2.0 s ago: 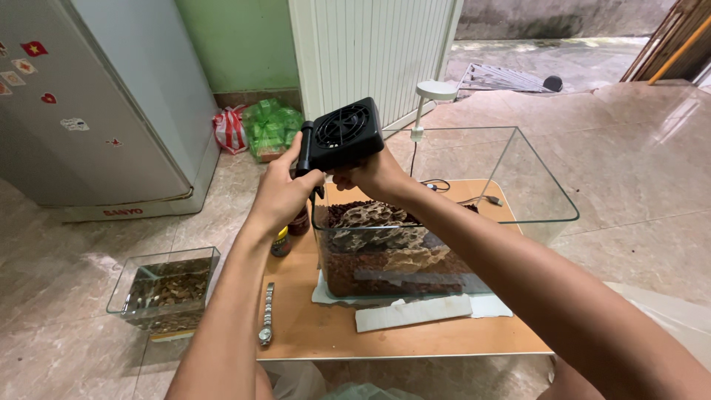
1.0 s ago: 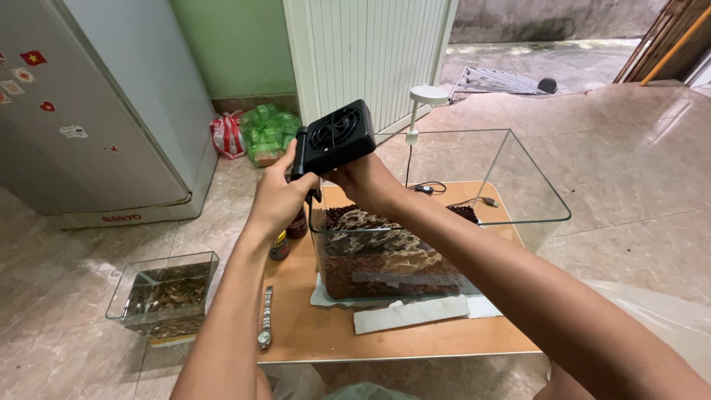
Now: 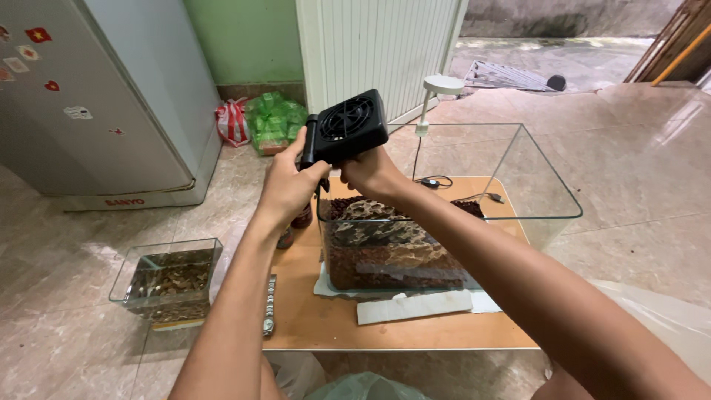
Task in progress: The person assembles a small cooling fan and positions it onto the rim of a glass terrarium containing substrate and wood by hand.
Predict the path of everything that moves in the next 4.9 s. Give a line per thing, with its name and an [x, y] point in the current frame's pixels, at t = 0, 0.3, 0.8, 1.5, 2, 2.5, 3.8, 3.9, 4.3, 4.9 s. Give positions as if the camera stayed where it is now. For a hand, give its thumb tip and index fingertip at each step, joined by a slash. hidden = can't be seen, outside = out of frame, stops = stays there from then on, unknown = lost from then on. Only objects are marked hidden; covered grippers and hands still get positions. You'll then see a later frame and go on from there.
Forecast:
right hand: [348, 157]/[336, 172] [343, 155]/[335, 167] [348, 159]/[337, 170] [343, 145]/[344, 165] [334, 151]/[343, 165] [340, 160]/[331, 169] [339, 147]/[340, 157] [340, 146]/[339, 157] [345, 149]/[338, 159] [344, 150]/[342, 164]

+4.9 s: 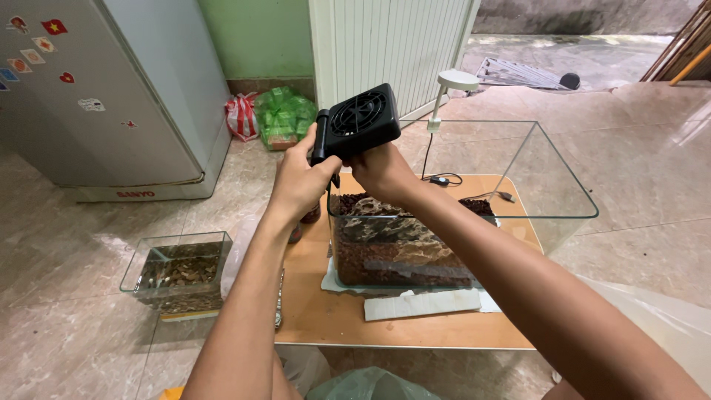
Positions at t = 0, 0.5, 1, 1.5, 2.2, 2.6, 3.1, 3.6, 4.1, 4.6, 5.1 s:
right hand: [355, 148]/[353, 162] [351, 152]/[352, 165] [350, 155]/[352, 178] [344, 152]/[341, 161] [348, 160]/[345, 177] [352, 179]/[358, 174] [351, 150]/[348, 156] [350, 145]/[351, 160] [353, 158]/[347, 173] [360, 164]/[353, 177] [361, 164]/[355, 173]

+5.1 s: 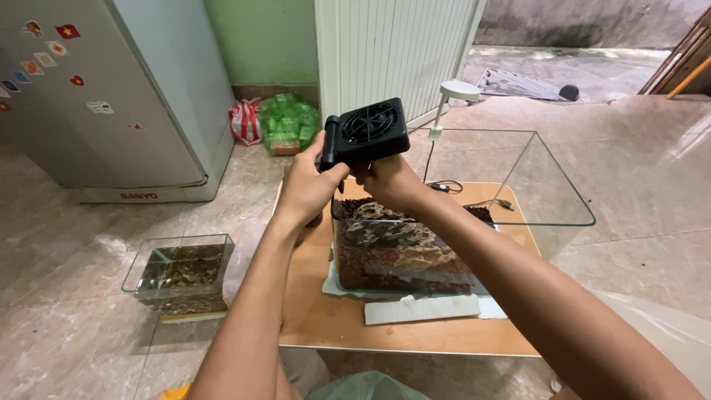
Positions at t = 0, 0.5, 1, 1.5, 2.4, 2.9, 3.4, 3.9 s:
left hand: [343, 172]/[326, 133] [348, 173]/[327, 135] [341, 171]/[325, 134] [347, 170]/[326, 133] [343, 172]/[329, 144] [345, 168]/[330, 147] [342, 173]/[339, 157] [345, 170]/[337, 152]
right hand: [363, 168]/[357, 177] [353, 170]/[347, 184] [370, 172]/[359, 184] [360, 164]/[358, 173] [351, 173]/[353, 178] [345, 173]/[359, 181] [343, 170]/[360, 186] [356, 181]/[351, 194]

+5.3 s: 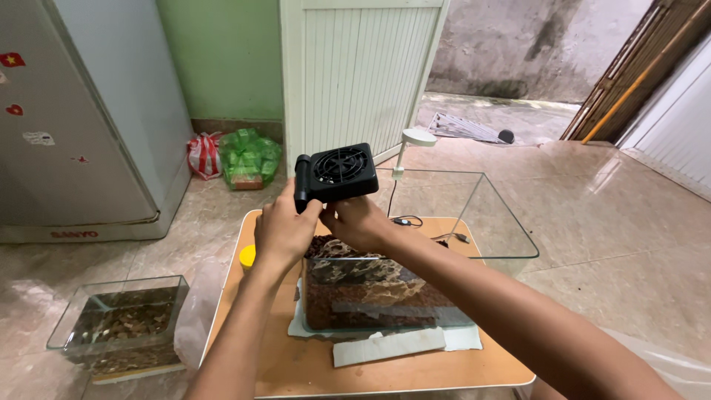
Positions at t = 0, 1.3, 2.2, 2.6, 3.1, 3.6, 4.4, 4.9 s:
left hand: [313, 205]/[296, 179] [312, 204]/[294, 178] [313, 208]/[308, 190] [315, 208]/[314, 197] [312, 206]/[314, 192] [311, 206]/[305, 183] [311, 203]/[311, 194] [311, 204]/[309, 193]
right hand: [321, 210]/[327, 218] [319, 203]/[321, 218] [322, 193]/[325, 202] [336, 205]/[323, 217] [328, 198]/[324, 210] [328, 204]/[322, 218] [323, 197]/[322, 203] [330, 200]/[320, 216]

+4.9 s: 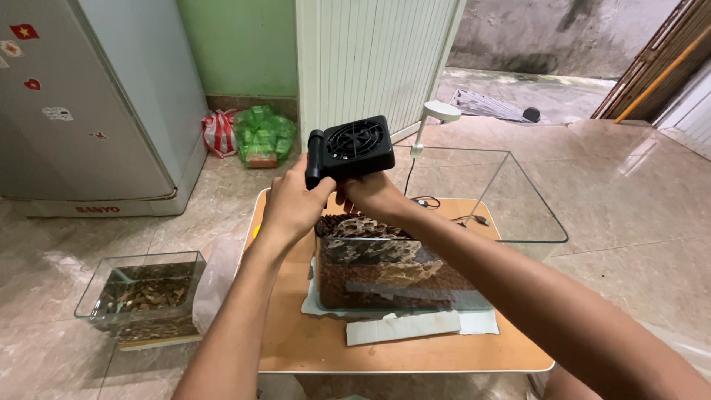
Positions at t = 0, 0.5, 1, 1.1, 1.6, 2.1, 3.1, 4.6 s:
left hand: [325, 185]/[323, 174] [323, 183]/[322, 170] [324, 185]/[323, 174] [323, 184]/[323, 178] [320, 186]/[321, 174] [324, 186]/[306, 156] stops
right hand: [344, 181]/[335, 197] [342, 181]/[342, 189] [342, 182]/[340, 193] [340, 180]/[339, 192] [344, 184]/[327, 195] [343, 179]/[343, 195] [328, 181]/[336, 187] [342, 192]/[331, 204]

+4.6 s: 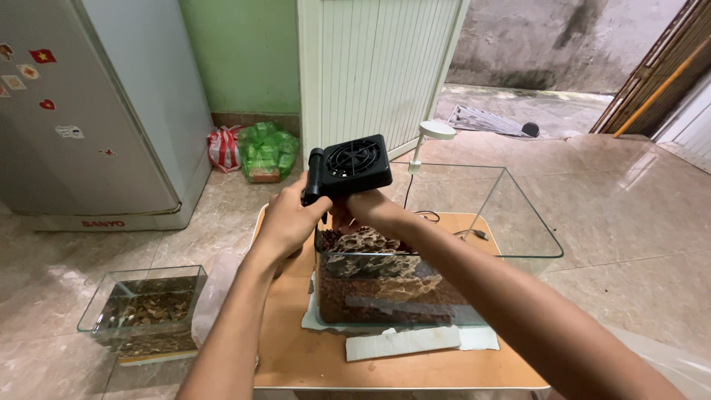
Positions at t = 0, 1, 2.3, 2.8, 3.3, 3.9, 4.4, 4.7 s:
left hand: [323, 200]/[307, 173] [326, 200]/[309, 173] [333, 204]/[314, 173] [332, 202]/[314, 169] [329, 203]/[320, 181] [329, 205]/[323, 208] [321, 203]/[318, 214] [323, 204]/[318, 214]
right hand: [342, 205]/[331, 216] [339, 189]/[331, 213] [336, 192]/[340, 194] [342, 193]/[345, 201] [331, 208]/[332, 225] [337, 197]/[320, 211] [337, 199]/[327, 214] [335, 197]/[337, 200]

